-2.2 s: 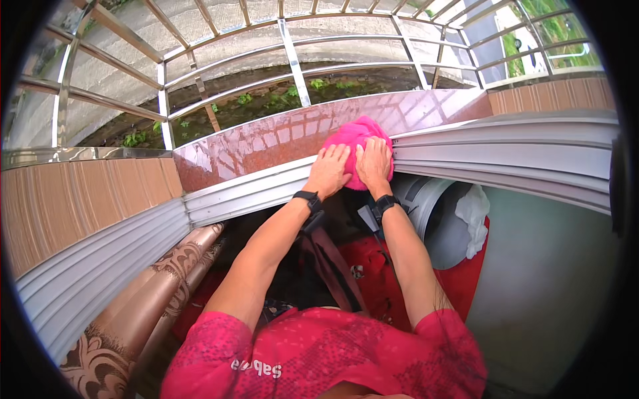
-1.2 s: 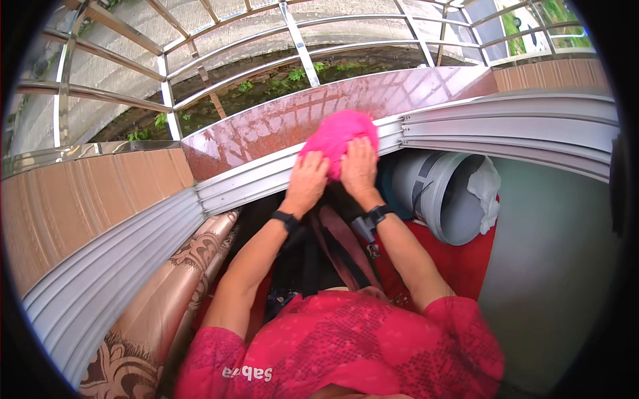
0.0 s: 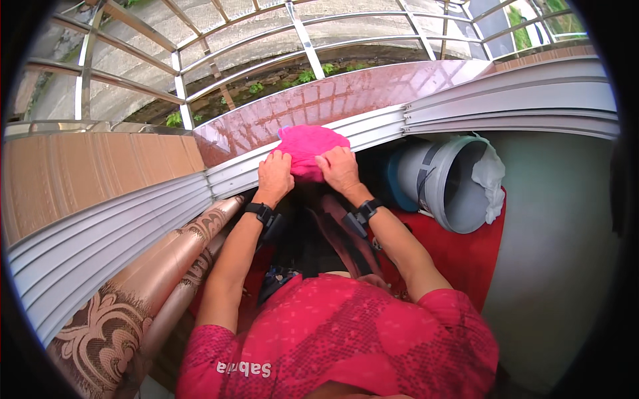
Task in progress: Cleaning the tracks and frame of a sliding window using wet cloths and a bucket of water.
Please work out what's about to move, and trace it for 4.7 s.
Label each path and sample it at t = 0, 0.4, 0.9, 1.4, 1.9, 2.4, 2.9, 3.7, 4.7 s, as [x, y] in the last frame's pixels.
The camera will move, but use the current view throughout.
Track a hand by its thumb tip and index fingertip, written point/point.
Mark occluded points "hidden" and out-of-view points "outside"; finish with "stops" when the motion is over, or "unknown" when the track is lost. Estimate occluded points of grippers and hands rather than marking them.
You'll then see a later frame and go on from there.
pink cloth: [310, 150] [340, 163] [370, 144] [377, 163] [369, 151] [344, 158] [333, 159] [336, 152] [376, 161]
left hand: [287, 173]/[287, 162] [314, 153]/[317, 149] [346, 148]/[349, 144] [350, 169]/[357, 163] [347, 147]/[352, 142] [320, 152]/[325, 147] [305, 149]/[310, 144] [320, 165]/[331, 151] [360, 189]/[368, 172]
right hand: [319, 160]/[327, 156] [374, 148]/[369, 143] [391, 143]/[391, 138] [405, 153]/[406, 146] [394, 142]/[396, 139] [368, 154]/[369, 149] [364, 150]/[362, 147] [353, 152]/[352, 147] [390, 131]/[391, 132]

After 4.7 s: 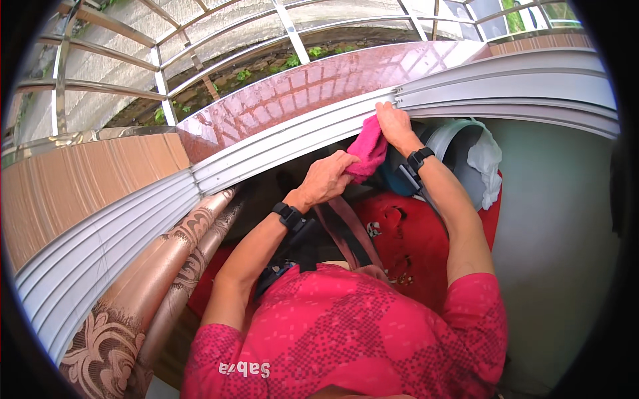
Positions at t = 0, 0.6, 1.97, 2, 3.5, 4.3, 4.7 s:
pink cloth: [367, 148] [368, 148] [288, 157] [302, 148] [230, 179] [270, 156] [260, 158]
left hand: [351, 178]/[359, 160] [346, 168]/[354, 149] [263, 173]/[263, 157] [272, 169]/[274, 153] [218, 204]/[215, 193] [249, 188]/[247, 178] [249, 170]/[237, 147]
right hand: [381, 115]/[383, 116] [388, 115]/[389, 115] [320, 134]/[325, 136] [336, 125]/[342, 127] [237, 173]/[234, 167] [278, 149]/[276, 142] [262, 142]/[263, 141]

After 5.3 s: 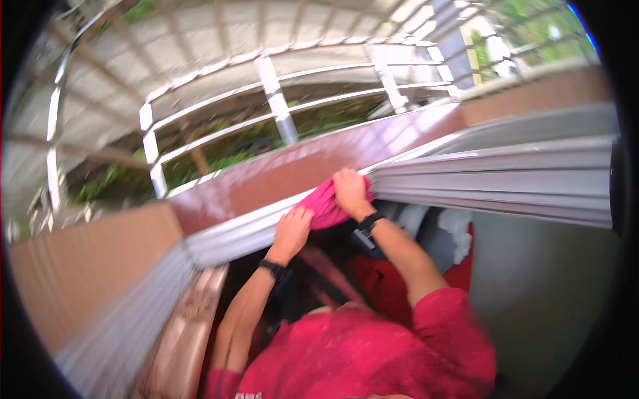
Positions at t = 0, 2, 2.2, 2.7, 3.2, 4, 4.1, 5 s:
pink cloth: [327, 202] [285, 222] [246, 230] [226, 234] [240, 229] [226, 239] stops
left hand: [308, 227]/[311, 215] [279, 254]/[271, 249] [257, 270]/[243, 265] [203, 264]/[194, 258] [202, 250]/[195, 247] [211, 274]/[198, 271] [214, 278]/[205, 274] [203, 259]/[210, 257]
right hand: [340, 186]/[339, 180] [298, 192]/[287, 193] [225, 233]/[214, 231] [198, 254]/[197, 251] [215, 247]/[214, 241] [199, 259]/[185, 243] [199, 259]/[185, 241] [198, 256]/[185, 232]

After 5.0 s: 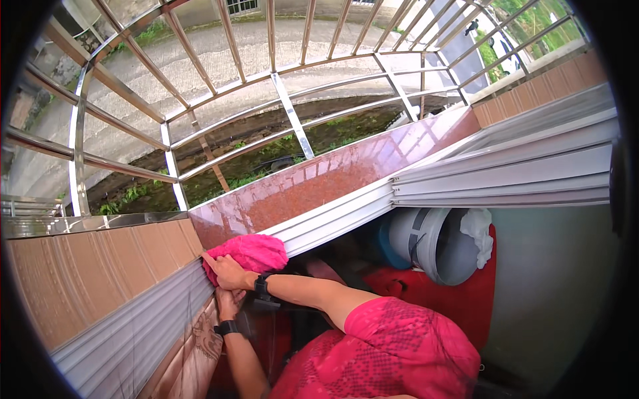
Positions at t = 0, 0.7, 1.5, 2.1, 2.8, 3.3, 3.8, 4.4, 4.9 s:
pink cloth: [248, 255] [246, 257] [253, 254] [253, 254] [253, 251] [252, 250] [286, 244] [266, 237] [272, 224]
beige patterned satin curtain: [190, 357] [190, 357] [190, 357] [190, 357] [190, 357] [190, 357] [190, 357] [190, 357] outside
left hand: [224, 279]/[230, 276] [224, 278]/[234, 277] [229, 272]/[233, 272] [225, 272]/[236, 275] [224, 271]/[233, 274] [222, 269]/[231, 274] [265, 256]/[275, 271] [234, 269]/[226, 271] [173, 355]/[146, 372]
right hand: [218, 275]/[205, 252] [216, 273]/[208, 256] [251, 259]/[238, 242] [211, 259]/[214, 258] [215, 260]/[211, 255] [216, 256]/[214, 253] [280, 231]/[278, 228] [263, 236]/[251, 222] [236, 254]/[237, 253]

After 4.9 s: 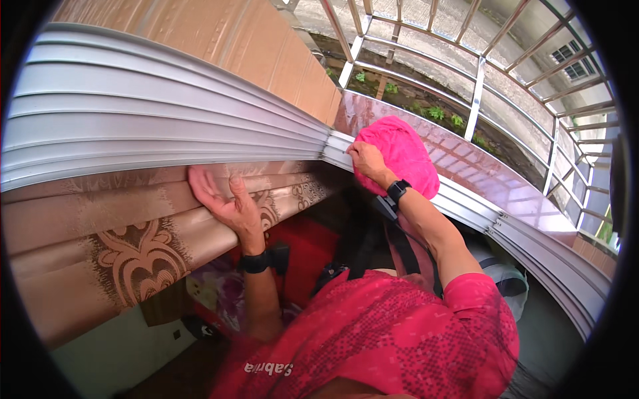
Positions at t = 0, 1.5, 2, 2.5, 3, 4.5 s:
pink cloth: [397, 157] [393, 158] [368, 143] [369, 144] [395, 153] [369, 147]
beige patterned satin curtain: [150, 239] [141, 238] [141, 236] [139, 243] [137, 235] [145, 233]
left hand: [240, 175]/[191, 170] [233, 132]/[165, 151] [231, 132]/[172, 145] [232, 136]/[172, 146] [232, 132]/[162, 151] [233, 131]/[164, 152]
right hand: [351, 153]/[351, 153] [371, 164]/[362, 160] [332, 145]/[334, 143] [327, 148]/[332, 145] [370, 161]/[375, 159] [343, 174]/[334, 158]

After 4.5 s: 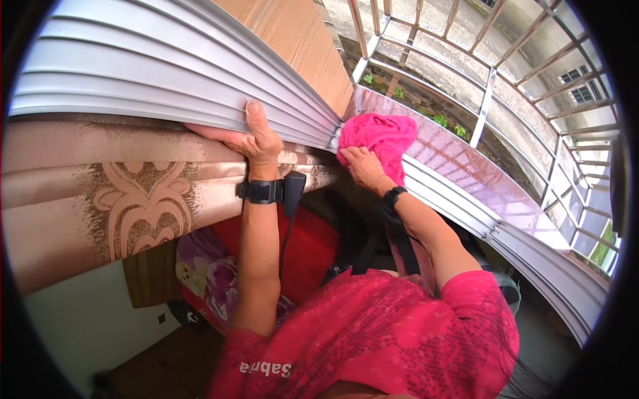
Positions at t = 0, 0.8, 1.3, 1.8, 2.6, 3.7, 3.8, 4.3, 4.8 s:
pink cloth: [378, 143] [378, 139] [377, 138] [376, 136] [379, 140] [389, 146] [393, 147] [408, 152] [426, 170]
beige patterned satin curtain: [148, 195] [144, 193] [140, 192] [140, 188] [138, 196] [152, 202] [153, 201] [224, 201] [224, 201]
left hand: [256, 101]/[178, 115] [256, 102]/[179, 112] [254, 104]/[179, 116] [258, 99]/[180, 110] [253, 103]/[177, 115] [244, 96]/[171, 113] [244, 96]/[171, 111] [397, 164]/[405, 152] [405, 170]/[410, 161]
right hand: [350, 167]/[343, 150] [349, 152]/[342, 142] [346, 159]/[342, 157] [345, 160]/[344, 158] [352, 166]/[348, 163] [375, 176]/[368, 169] [380, 177]/[372, 170] [397, 169]/[402, 152] [421, 177]/[424, 167]

